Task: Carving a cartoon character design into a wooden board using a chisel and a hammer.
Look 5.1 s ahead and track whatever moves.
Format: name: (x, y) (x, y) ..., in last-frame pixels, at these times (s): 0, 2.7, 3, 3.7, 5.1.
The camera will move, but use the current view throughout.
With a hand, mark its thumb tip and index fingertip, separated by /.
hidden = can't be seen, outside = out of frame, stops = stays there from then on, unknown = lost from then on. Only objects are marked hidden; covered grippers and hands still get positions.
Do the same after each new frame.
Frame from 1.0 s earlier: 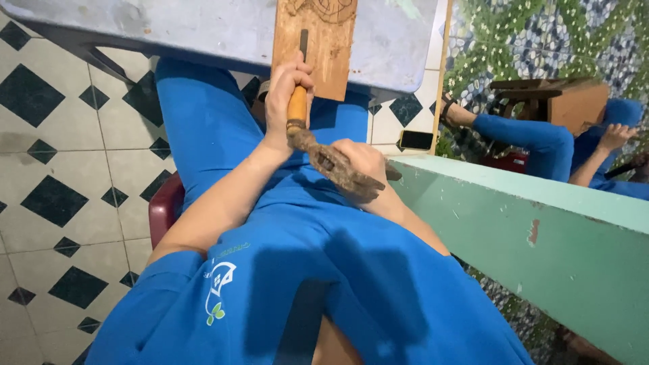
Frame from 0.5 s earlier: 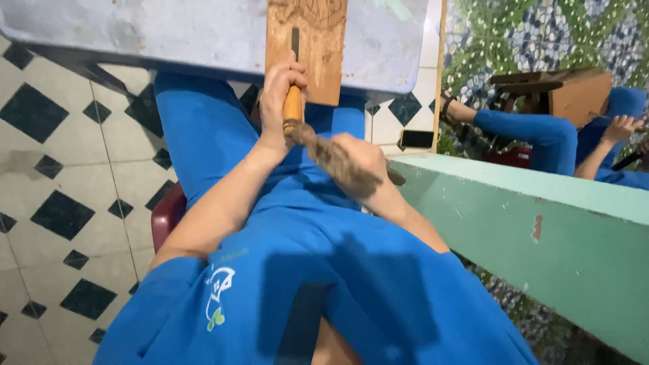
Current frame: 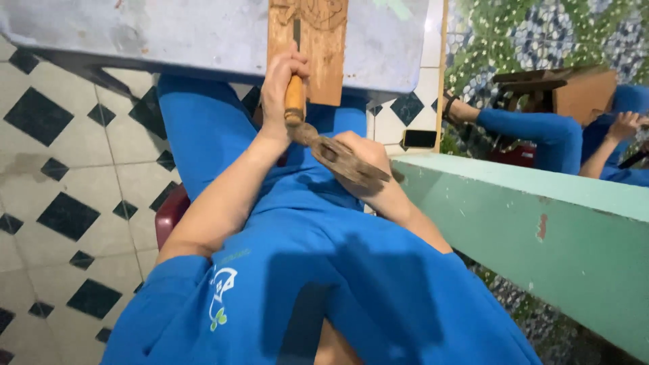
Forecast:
wooden board with cartoon drawing: (310, 28) hidden (259, 29) (253, 29) (253, 29)
chisel with orange wooden handle: (295, 77) hidden (132, 27) (247, 63) (286, 96)
rusty claw hammer: (343, 160) (365, 92) (356, 59) (379, 86) (372, 134)
right hand: (324, 152)/(334, 154) (337, 95)/(342, 110) (334, 62)/(331, 69) (390, 91)/(375, 57) (352, 138)/(370, 95)

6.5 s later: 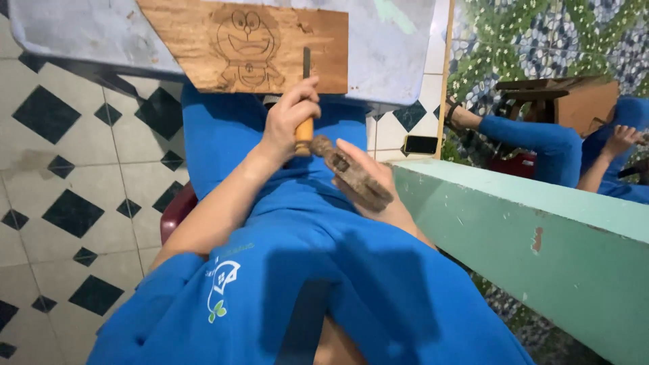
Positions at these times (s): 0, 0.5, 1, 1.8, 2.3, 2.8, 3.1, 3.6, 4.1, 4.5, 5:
wooden board with cartoon drawing: (259, 49) (266, 48) (272, 47) (294, 50) stops
chisel with orange wooden handle: (305, 105) (239, 65) (178, 28) (345, 71) (331, 67) (327, 52) (323, 58) (321, 54) (320, 54) (315, 62) (319, 50)
rusty claw hammer: (353, 174) (359, 124) (353, 94) (398, 148) (375, 154) (369, 138) (361, 136) (356, 130) (351, 130) (355, 140) (349, 125)
right hand: (335, 180)/(344, 140) (337, 129)/(339, 138) (336, 93)/(336, 100) (378, 147)/(400, 118) (358, 151)/(375, 121) (349, 143)/(365, 106) (341, 140)/(350, 104) (335, 132)/(345, 95) (330, 133)/(338, 97) (336, 139)/(343, 106) (327, 125)/(339, 88)

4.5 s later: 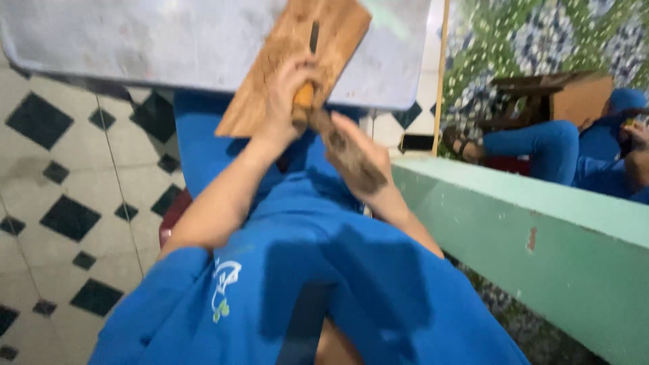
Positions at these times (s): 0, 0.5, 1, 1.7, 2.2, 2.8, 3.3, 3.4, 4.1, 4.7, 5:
chisel with orange wooden handle: (307, 79) (311, 68) (317, 61) (305, 76) (292, 68) (253, 78) (261, 76) (261, 80) (261, 68) (264, 60) (271, 63)
rusty claw hammer: (349, 154) (343, 140) (351, 135) (347, 132) (341, 131) (329, 146) (309, 151) (307, 139) (301, 129) (299, 124) (299, 130)
left hand: (320, 91)/(321, 85) (326, 93)/(322, 81) (326, 73)/(331, 66) (323, 92)/(320, 85) (304, 75)/(307, 76) (265, 78)/(264, 78) (274, 79)/(272, 76) (271, 83)/(271, 81) (273, 67)/(275, 66) (276, 60)/(276, 60) (282, 67)/(283, 68)
right hand: (330, 153)/(336, 120) (321, 140)/(332, 104) (333, 137)/(343, 104) (324, 132)/(331, 101) (319, 129)/(323, 100) (304, 146)/(305, 114) (286, 144)/(286, 117) (289, 135)/(284, 104) (283, 125)/(273, 92) (282, 122)/(274, 90) (288, 127)/(273, 97)

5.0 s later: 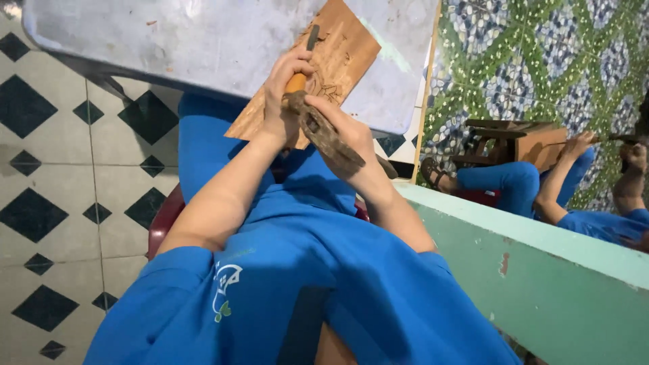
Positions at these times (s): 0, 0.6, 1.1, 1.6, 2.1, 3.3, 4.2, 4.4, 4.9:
chisel with orange wooden handle: (301, 71) (300, 71) (295, 75) (300, 79) (286, 69) (298, 60) (294, 78) stops
rusty claw hammer: (324, 134) (322, 145) (323, 149) (322, 137) (319, 128) (316, 121) (313, 142) (310, 139) (312, 145)
left hand: (310, 77)/(311, 77) (307, 74)/(312, 71) (307, 80)/(303, 76) (307, 87)/(307, 86) (301, 68)/(297, 66) (306, 66)/(308, 63) (297, 88)/(301, 86) (302, 75)/(299, 71) (302, 77)/(299, 71)
right hand: (314, 130)/(307, 100) (308, 137)/(303, 110) (304, 143)/(305, 117) (306, 134)/(303, 105) (304, 119)/(297, 93) (302, 114)/(295, 86) (303, 136)/(296, 107) (299, 133)/(297, 109) (293, 139)/(290, 111)

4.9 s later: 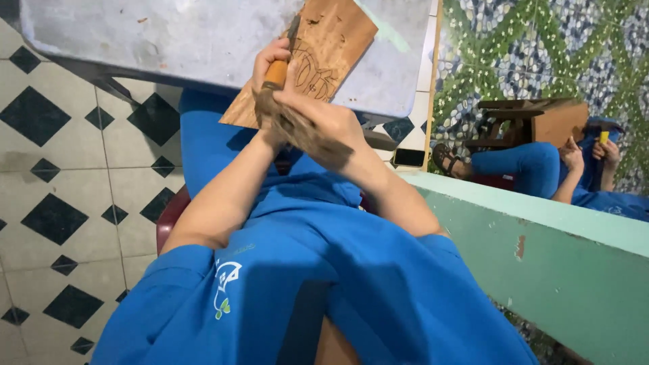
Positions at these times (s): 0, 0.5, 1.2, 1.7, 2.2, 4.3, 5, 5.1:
chisel with orange wooden handle: (281, 61) (285, 66) (273, 44) (286, 51) (296, 75) (307, 61) (319, 74) (316, 69)
rusty claw hammer: (304, 130) (307, 131) (317, 131) (328, 111) (325, 144) (320, 120) (337, 135) (340, 130)
left hand: (292, 63)/(289, 57) (297, 63)/(296, 60) (287, 40)/(285, 35) (302, 55)/(290, 40) (306, 77)/(301, 64) (302, 24)/(306, 10) (331, 88)/(329, 79) (322, 81)/(323, 71)
right hand: (285, 125)/(279, 97) (290, 129)/(283, 98) (295, 128)/(286, 93) (307, 110)/(303, 69) (307, 138)/(299, 104) (311, 102)/(299, 78) (314, 129)/(314, 96) (316, 121)/(319, 91)

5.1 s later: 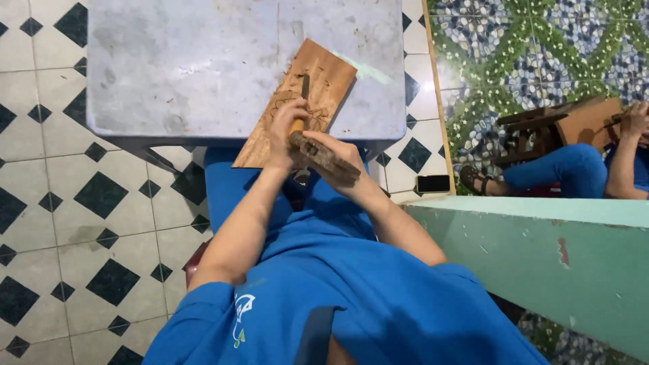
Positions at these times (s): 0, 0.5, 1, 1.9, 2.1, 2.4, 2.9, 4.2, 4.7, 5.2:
wooden board with cartoon drawing: (299, 106) (296, 108) (291, 109) (282, 94) stops
chisel with orange wooden handle: (301, 114) (232, 147) (274, 160) (307, 112) (315, 119) (322, 114) (320, 122) (304, 115) (299, 107) (301, 105)
rusty claw hammer: (327, 158) (382, 96) (367, 86) (387, 133) (361, 150) (366, 167) (359, 175) (325, 171) (328, 157) (323, 153)
left hand: (306, 122)/(309, 114) (253, 132)/(252, 135) (294, 164)/(278, 148) (326, 113)/(317, 105) (337, 116)/(330, 107) (344, 114)/(336, 109) (339, 121)/(332, 113) (317, 114)/(317, 114) (310, 111)/(311, 109) (316, 110)/(313, 107)
right hand: (305, 155)/(301, 129) (353, 81)/(359, 99) (345, 80)/(353, 85) (359, 129)/(372, 99) (348, 144)/(360, 114) (346, 163)/(352, 134) (340, 171)/(344, 150) (312, 159)/(305, 139) (307, 149)/(301, 125) (311, 146)/(300, 123)

